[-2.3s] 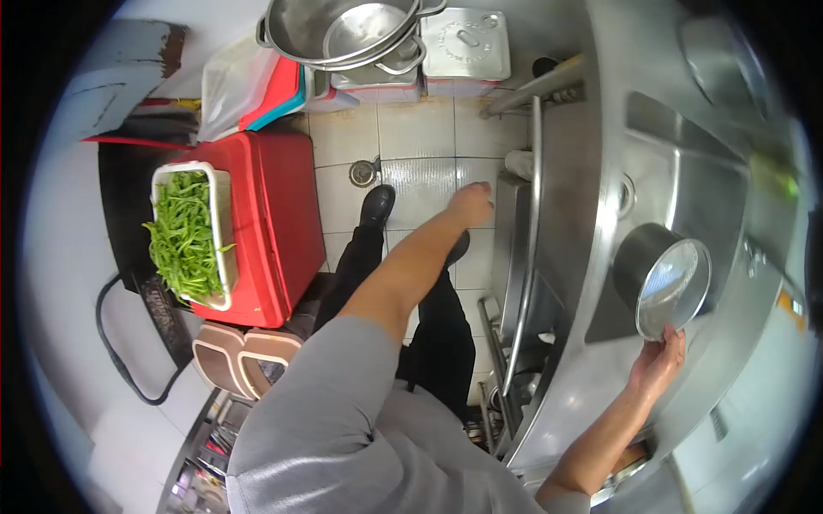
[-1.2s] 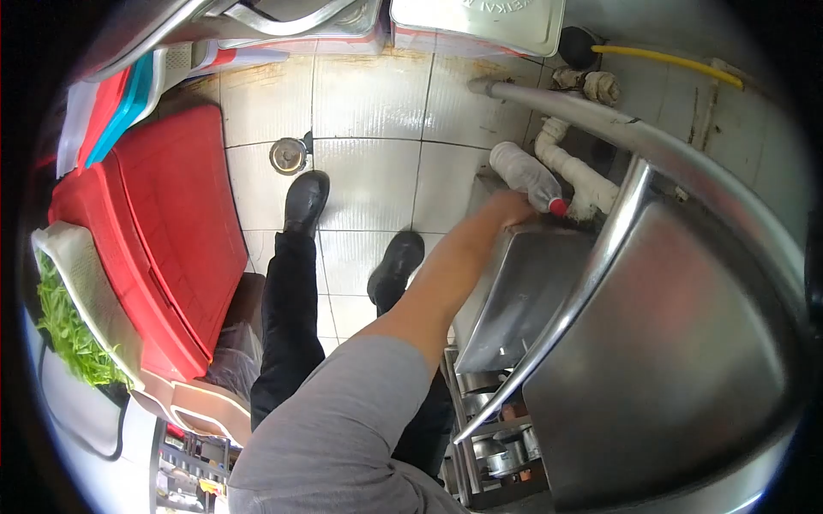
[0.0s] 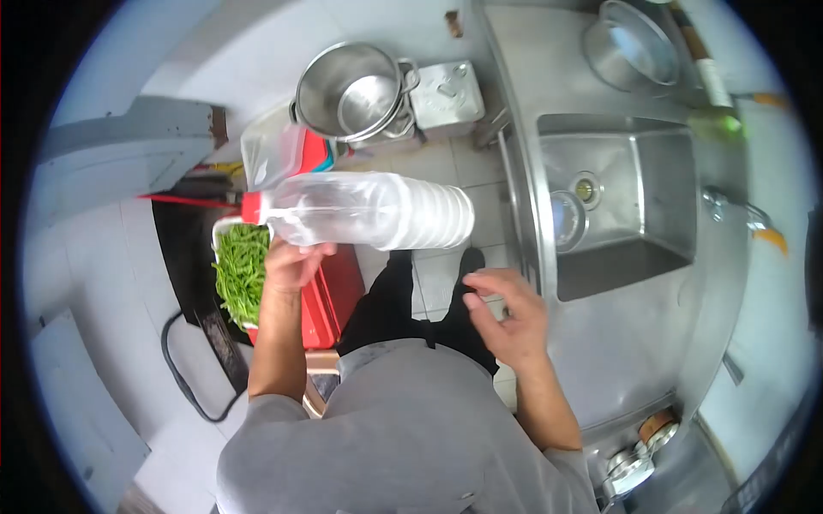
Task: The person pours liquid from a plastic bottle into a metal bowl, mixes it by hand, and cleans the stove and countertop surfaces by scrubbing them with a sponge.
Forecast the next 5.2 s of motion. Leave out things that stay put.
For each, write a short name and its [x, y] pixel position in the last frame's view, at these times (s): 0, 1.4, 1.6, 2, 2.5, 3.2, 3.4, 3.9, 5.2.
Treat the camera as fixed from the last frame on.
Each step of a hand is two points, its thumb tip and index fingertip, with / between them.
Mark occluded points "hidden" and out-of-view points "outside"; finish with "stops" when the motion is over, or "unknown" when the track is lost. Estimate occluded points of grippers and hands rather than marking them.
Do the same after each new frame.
clear plastic bottle: [364, 211] [642, 375] [631, 346] [625, 343] [597, 348] [613, 333] [616, 329] [601, 333] [448, 252]
red bottle cap: [252, 208] [676, 320] [668, 297] [655, 265] hidden hidden hidden [541, 161] [373, 232]
left hand: [304, 249]/[315, 200] [672, 325]/[663, 293] [659, 276]/[640, 264] [655, 270]/[649, 268] [623, 207]/[601, 198] [531, 130]/[519, 135] [520, 137]/[511, 139] [540, 166]/[537, 161] [370, 244]/[391, 231]
right hand: [468, 294]/[474, 274] [653, 372]/[674, 353] [644, 335]/[666, 332] [633, 309]/[651, 321] [602, 300]/[624, 306] [585, 270]/[600, 268] [586, 264]/[602, 262] [591, 267]/[611, 272] [412, 266]/[434, 272]

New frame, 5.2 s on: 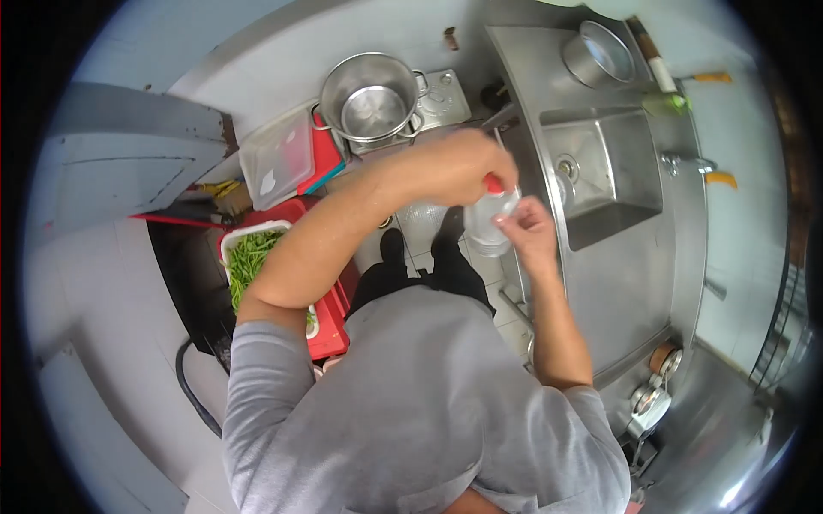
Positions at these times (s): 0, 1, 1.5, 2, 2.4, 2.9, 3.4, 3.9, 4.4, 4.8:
small deep steel bowl: [562, 191] [566, 196] [568, 198] [521, 181] [593, 167] [581, 362] [480, 451] [422, 485] [400, 506] outside
clear plastic bottle: [490, 220] [487, 163] hidden hidden hidden hidden hidden hidden hidden hidden
light blue sponge: hidden hidden [563, 197] [518, 178] [590, 164] [578, 359] [481, 446] [422, 482] [401, 503] outside
left hand: [492, 192]/[504, 182] [412, 220]/[410, 216] [586, 187]/[591, 175] [545, 171]/[542, 170] [625, 173]/[622, 172] [602, 392]/[603, 390] [502, 478]/[504, 475] [440, 510]/[442, 507] outside outside
right hand: [492, 219]/[509, 221] [487, 174]/[481, 178] [505, 289]/[502, 285] [483, 368]/[477, 370] [404, 361]/[397, 356] [428, 439]/[424, 435] [388, 462]/[386, 459] [376, 452]/[377, 451] outside outside

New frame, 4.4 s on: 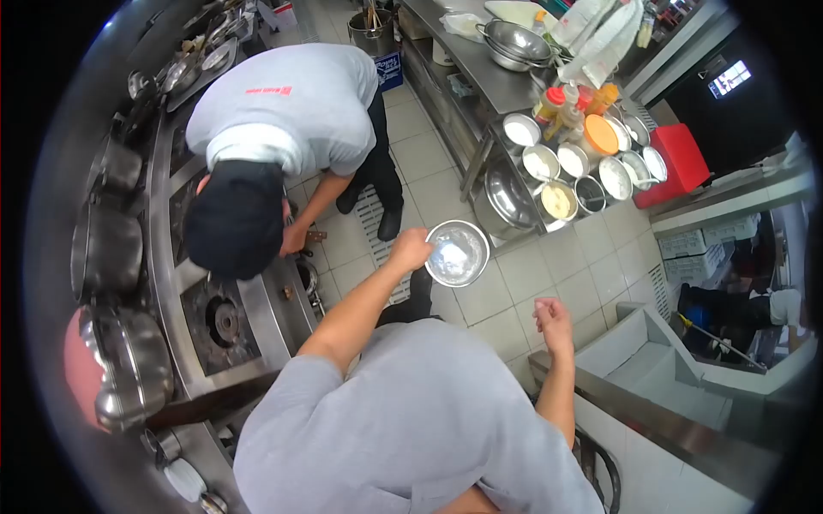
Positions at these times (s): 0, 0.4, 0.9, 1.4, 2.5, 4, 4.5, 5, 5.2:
small deep steel bowl: [457, 253] [465, 172] [428, 76] [407, 44] [314, 19] outside outside outside outside
light blue sponge: [453, 258] [463, 151] [425, 61] [390, 23] hidden outside outside outside outside
left hand: [425, 247]/[422, 244] [439, 142]/[433, 143] [404, 59]/[399, 63] [373, 21]/[370, 24] [288, 1]/[285, 4] outside outside outside outside
right hand: [535, 306]/[533, 308] [545, 177]/[542, 174] [452, 27]/[449, 25] [390, 25]/[384, 22] [304, 1]/[294, 0] outside outside outside outside

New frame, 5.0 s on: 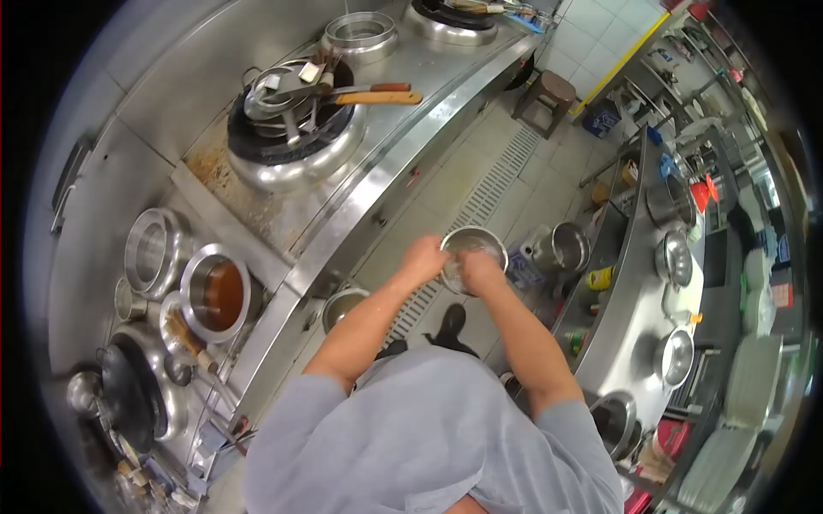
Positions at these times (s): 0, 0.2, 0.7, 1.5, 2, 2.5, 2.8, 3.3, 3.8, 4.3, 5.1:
small deep steel bowl: [472, 258] [467, 206] [430, 110] [409, 96] [416, 90] stops
light blue sponge: [449, 262] [463, 204] [438, 93] [405, 87] [404, 82] [345, 165] [296, 240] [323, 221] [352, 158] [343, 133] hidden
left hand: [439, 250]/[432, 253] [442, 194]/[434, 199] [418, 110]/[416, 116] [417, 95]/[410, 99] [395, 178]/[373, 177] [355, 239]/[324, 238] [365, 226]/[335, 226] [358, 236]/[326, 239] [364, 206]/[331, 213] [323, 210]/[305, 212] [319, 213]/[310, 220]
right hand: [462, 268]/[454, 258] [466, 209]/[460, 199] [441, 92]/[430, 83] [410, 89]/[398, 88] [403, 86]/[398, 75] [343, 173]/[335, 158] [301, 248]/[284, 236] [332, 226]/[323, 227] [352, 165]/[343, 153] [340, 135]/[344, 121] [332, 68]/[331, 65]

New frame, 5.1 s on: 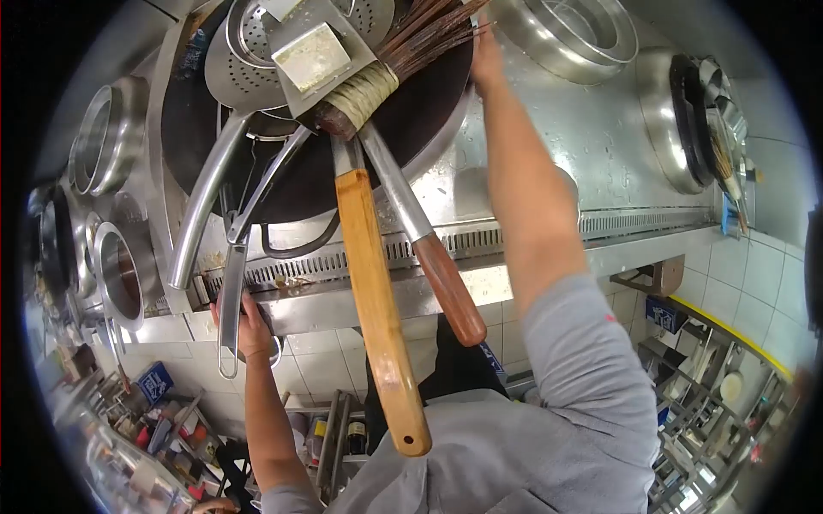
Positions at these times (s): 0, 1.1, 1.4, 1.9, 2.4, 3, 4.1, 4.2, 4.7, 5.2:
light blue sponge: hidden hidden [328, 248] [190, 235] [233, 219] [171, 135] [188, 182] [189, 186] [295, 229] [185, 151]
left hand: [242, 294]/[232, 285] [222, 305]/[214, 297] [179, 309]/[163, 302] stops
right hand: [466, 33]/[477, 23] [457, 227]/[473, 207] [323, 262]/[328, 246] [200, 244]/[192, 237] [238, 229]/[230, 227] [174, 148]/[174, 134] [183, 152]/[190, 146] [191, 189]/[190, 178] [293, 239]/[293, 223] [189, 165]/[185, 155]

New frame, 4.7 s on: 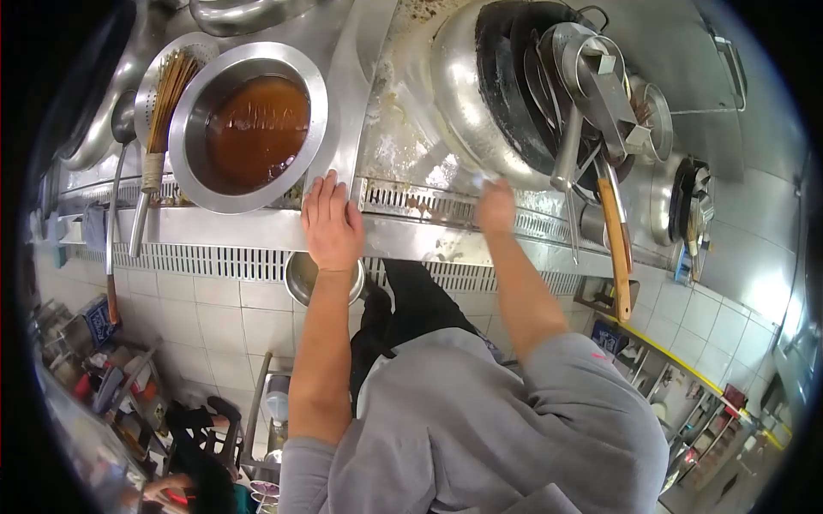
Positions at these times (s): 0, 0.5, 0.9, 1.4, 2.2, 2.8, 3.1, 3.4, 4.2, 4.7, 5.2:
light blue sponge: [485, 182] [406, 56] [379, 114] [378, 182] [510, 203] [576, 219] [573, 217] [591, 209] stops
shallow steel scoop bowl: hidden hidden hidden hidden hidden hidden hidden [630, 123] [664, 101] [657, 68] [640, 121]
left hand: [346, 202]/[340, 185] [345, 201]/[340, 181] [344, 201]/[339, 181] [349, 203]/[346, 186] [446, 230]/[435, 211] [572, 230]/[563, 213] [570, 226]/[562, 210] [590, 228]/[586, 209] stops
right hand: [481, 189]/[480, 177] [403, 71]/[399, 59] [378, 129]/[366, 126] [384, 206]/[383, 207] [546, 215]/[549, 201] [633, 223]/[636, 211] [662, 154]/[663, 150] [634, 124]/[634, 125] [676, 115]/[674, 105] [667, 82]/[670, 72] [642, 130]/[649, 119]

